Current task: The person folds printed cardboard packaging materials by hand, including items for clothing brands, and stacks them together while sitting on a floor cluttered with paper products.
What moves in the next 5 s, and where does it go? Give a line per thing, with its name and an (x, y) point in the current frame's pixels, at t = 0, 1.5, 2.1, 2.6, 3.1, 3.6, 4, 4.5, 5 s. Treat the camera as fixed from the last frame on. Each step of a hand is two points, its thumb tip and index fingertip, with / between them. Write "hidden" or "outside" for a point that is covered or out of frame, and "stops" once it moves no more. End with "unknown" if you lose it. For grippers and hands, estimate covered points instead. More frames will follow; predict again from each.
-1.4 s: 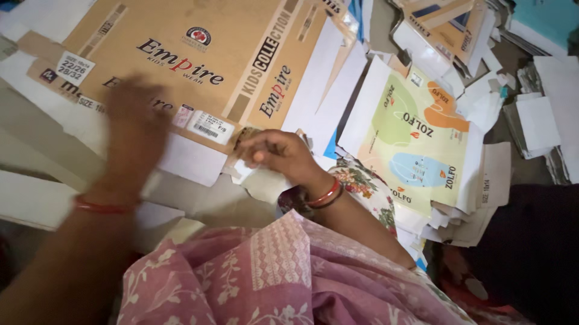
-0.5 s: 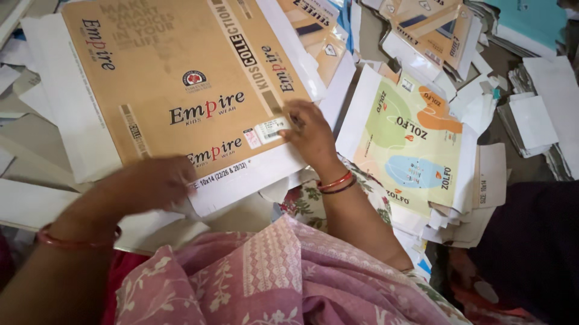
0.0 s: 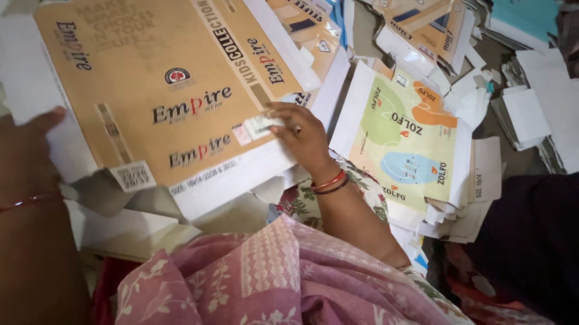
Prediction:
brown Empire kids wear carton: (167, 81) (185, 72) (174, 70) (174, 68) (180, 67) (208, 66) (235, 57) (299, 73) (403, 127)
torn Empire carton flap with size label: hidden hidden hidden (302, 123) (352, 118) (307, 164) (332, 182) stops
left hand: (61, 109)/(44, 110) (245, 147)/(243, 123) (249, 147)/(254, 125) (247, 147)/(252, 126) (246, 147)/(251, 125) (249, 146)/(254, 124) (255, 145)/(252, 125) (275, 159)/(284, 150) (269, 160)/(269, 143)
right hand: (274, 129)/(273, 116) (253, 146)/(252, 134) (256, 144)/(259, 137) (323, 122)/(318, 120) (398, 125)/(395, 116) (359, 146)/(348, 146) (330, 87)/(338, 88) (400, 123)/(405, 121) (396, 204)/(402, 203)

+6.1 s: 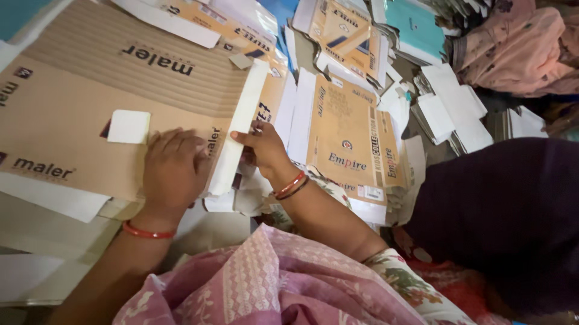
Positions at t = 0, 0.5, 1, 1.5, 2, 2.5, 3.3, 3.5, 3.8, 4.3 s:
brown striped maler carton: (122, 108) (169, 96) (248, 120) (250, 147) (245, 155) (214, 144) (205, 143) (201, 133) (203, 112) (202, 114)
small white square card: (128, 126) (142, 115) (99, 129) (55, 145) stops
left hand: (202, 155)/(199, 142) (177, 143)/(167, 133) (137, 141)/(115, 125) (160, 156)/(128, 134) (113, 148)/(106, 152) (71, 141)/(63, 138) (46, 153)/(40, 148) (49, 142)/(48, 139) (58, 138)/(53, 132) (83, 140)/(53, 123)
right hand: (234, 134)/(246, 126) (293, 73)/(304, 71) (393, 82)/(398, 83) (355, 155)/(355, 139) (337, 174)/(337, 155) (324, 173)/(312, 156) (295, 179)/(300, 156) (293, 177)/(297, 155) (299, 173)/(302, 153) (302, 168)/(304, 153)

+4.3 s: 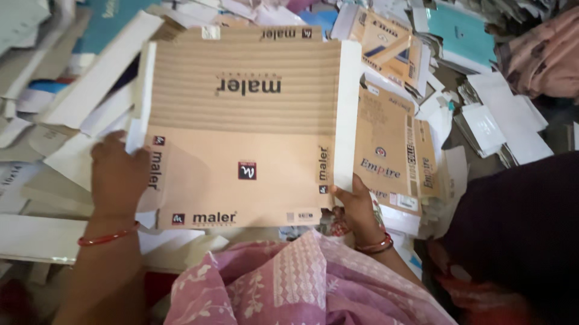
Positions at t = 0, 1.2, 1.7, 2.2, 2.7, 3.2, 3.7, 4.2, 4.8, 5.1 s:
brown striped maler carton: (247, 131) (221, 132) (214, 125) (202, 131) (203, 160) (187, 151) (253, 138) (399, 147) (381, 152) (388, 151)
left hand: (142, 150)/(120, 134) (270, 196)/(275, 185) (250, 193)/(244, 182) (136, 164)/(95, 141) (108, 191)/(89, 165) (89, 168)/(96, 172) (186, 177)/(163, 152) (206, 187)/(195, 169) (209, 184)/(200, 166) (231, 207)/(218, 174)
right hand: (332, 186)/(335, 172) (306, 188)/(303, 178) (314, 187)/(312, 178) (367, 169)/(335, 156) (316, 177)/(321, 162) (318, 189)/(308, 180) (320, 185)/(320, 174) (413, 201)/(421, 194) (404, 186)/(409, 184) (362, 167)/(374, 148)

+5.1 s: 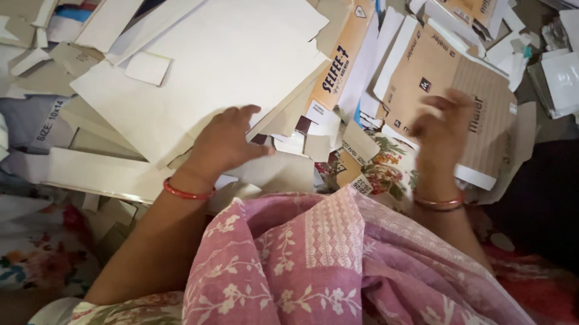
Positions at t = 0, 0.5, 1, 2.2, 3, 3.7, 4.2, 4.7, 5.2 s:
small white square card: (148, 68) (148, 68) (148, 68) (196, 79) (188, 65) hidden hidden (182, 78) (182, 78)
plain white flattened carton: (199, 72) (215, 82) (270, 97) (321, 98) (317, 89) (287, 88) (299, 70) (491, 94) (459, 118)
left hand: (267, 147)/(255, 109) (268, 147)/(269, 142) (279, 156)/(279, 137) (233, 117)/(238, 88) (224, 91)/(212, 70) (204, 90)/(193, 89) (226, 85)/(236, 61) (225, 85)/(231, 85) (248, 125)/(243, 107)
right hand: (424, 116)/(447, 93) (314, 145)/(321, 116) (345, 130)/(352, 114) (403, 126)/(400, 109) (372, 137)/(377, 112) (372, 147)/(378, 110) (373, 159)/(368, 133) (468, 168)/(467, 164) (436, 174)/(431, 181)

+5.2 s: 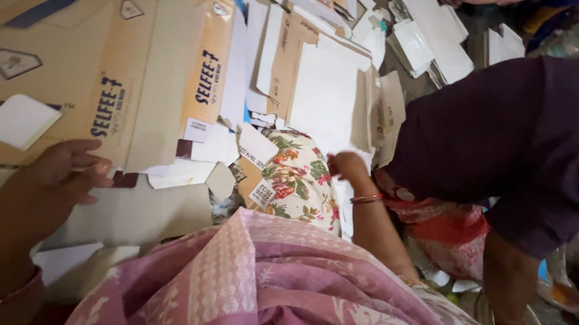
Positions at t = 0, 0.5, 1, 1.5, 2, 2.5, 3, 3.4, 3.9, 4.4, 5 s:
tan Selfee-7 kids wear carton: (54, 68) (54, 68) (54, 68) outside (16, 50) (44, 43) outside outside outside outside (4, 66)
left hand: (103, 166)/(94, 146) (147, 177)/(106, 136) (135, 174)/(118, 151) (37, 149)/(1, 121) outside outside outside (129, 69)/(138, 52) (142, 103)/(156, 87) (169, 89)/(157, 48) (153, 85)/(132, 45)
right hand: (329, 152)/(329, 158) (164, 103)/(177, 84) (150, 115)/(158, 89) (149, 121)/(148, 102) (182, 89)/(178, 72) (212, 59)/(203, 58) (152, 115)/(151, 116) (166, 113)/(177, 117) (166, 108)/(177, 111) (174, 111)/(185, 113) (165, 109)/(178, 117)

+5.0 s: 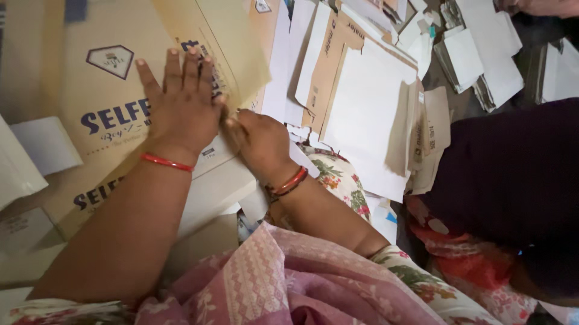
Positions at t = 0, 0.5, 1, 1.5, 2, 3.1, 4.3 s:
tan Selfee-7 kids wear carton: (109, 72) (106, 71) (108, 72) (105, 67) (101, 69) (50, 105) (22, 63)
left hand: (222, 94)/(209, 56) (231, 103)/(240, 75) (227, 105)/(233, 76) (217, 103)/(196, 63) (214, 107)/(195, 67) (210, 116)/(187, 97) (108, 193)/(123, 131)
right hand: (231, 120)/(240, 128) (235, 123)/(240, 126) (232, 125)/(238, 121) (222, 129)/(238, 128) (241, 112)/(240, 110) (183, 216)/(184, 212) (229, 95)/(233, 98)

